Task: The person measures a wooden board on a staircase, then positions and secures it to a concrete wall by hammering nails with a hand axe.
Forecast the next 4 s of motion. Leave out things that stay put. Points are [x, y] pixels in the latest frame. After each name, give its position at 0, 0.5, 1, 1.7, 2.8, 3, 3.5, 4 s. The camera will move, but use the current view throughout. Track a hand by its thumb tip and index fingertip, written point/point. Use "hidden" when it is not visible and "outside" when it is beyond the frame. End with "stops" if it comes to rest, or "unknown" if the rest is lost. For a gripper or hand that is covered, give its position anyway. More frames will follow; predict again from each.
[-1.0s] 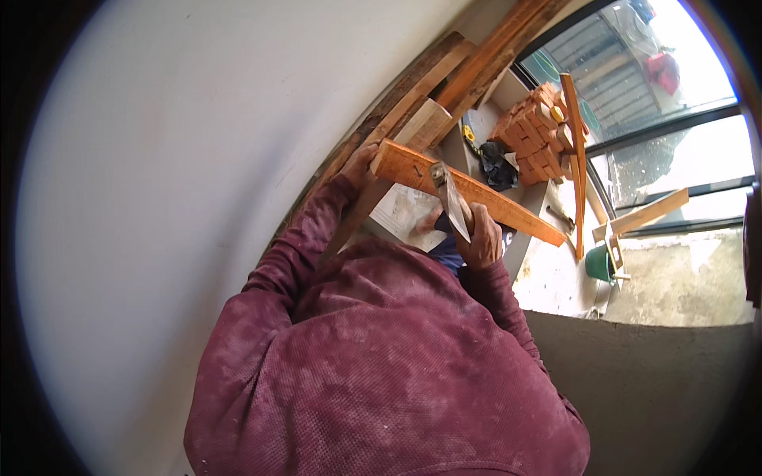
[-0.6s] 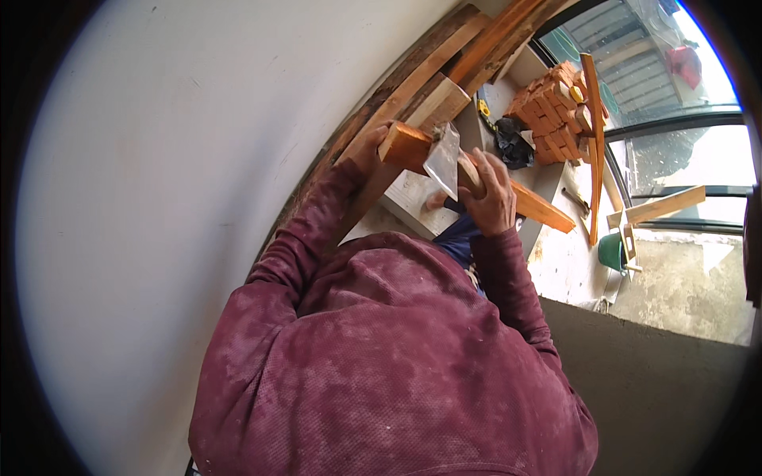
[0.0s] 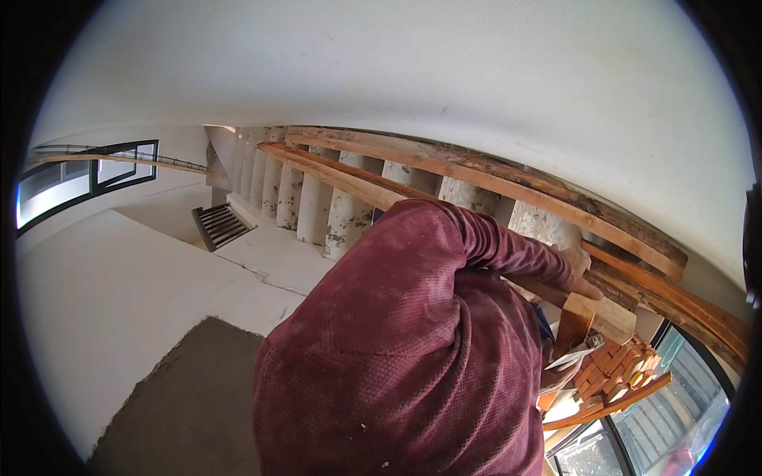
hand axe with wooden handle: [571, 361] [557, 366] [550, 363] [645, 359] [504, 234] [475, 223] [286, 176] [236, 140]
short orange wooden board: [573, 330] [556, 334] [538, 329] [611, 304] [492, 173] [464, 157] [248, 158] [213, 145]
long pale and brown wooden boards: [383, 194] [358, 192] [340, 178] [299, 149] hidden hidden hidden hidden
left hand: [596, 297]/[582, 268] [588, 299]/[562, 264] [570, 282]/[533, 244] [408, 95]/[395, 119] unknown
right hand: [561, 343]/[585, 349] [537, 348]/[566, 351] [517, 333]/[552, 333] [590, 307]/[622, 297] [493, 215]/[480, 125] [453, 201]/[436, 108] [263, 187]/[243, 147] [224, 158]/[209, 142]

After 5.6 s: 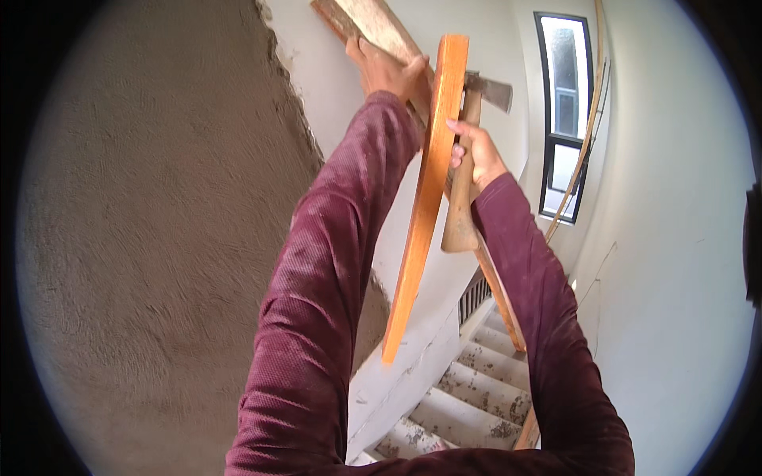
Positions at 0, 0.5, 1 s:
hand axe with wooden handle: [468, 155] [484, 238] [488, 213]
short orange wooden board: [430, 190] [464, 277] [457, 250]
long pale and brown wooden boards: [450, 184] [481, 235] [501, 269]
right hand: [450, 122]/[453, 128] [462, 124]/[468, 132] [483, 135]/[483, 146]

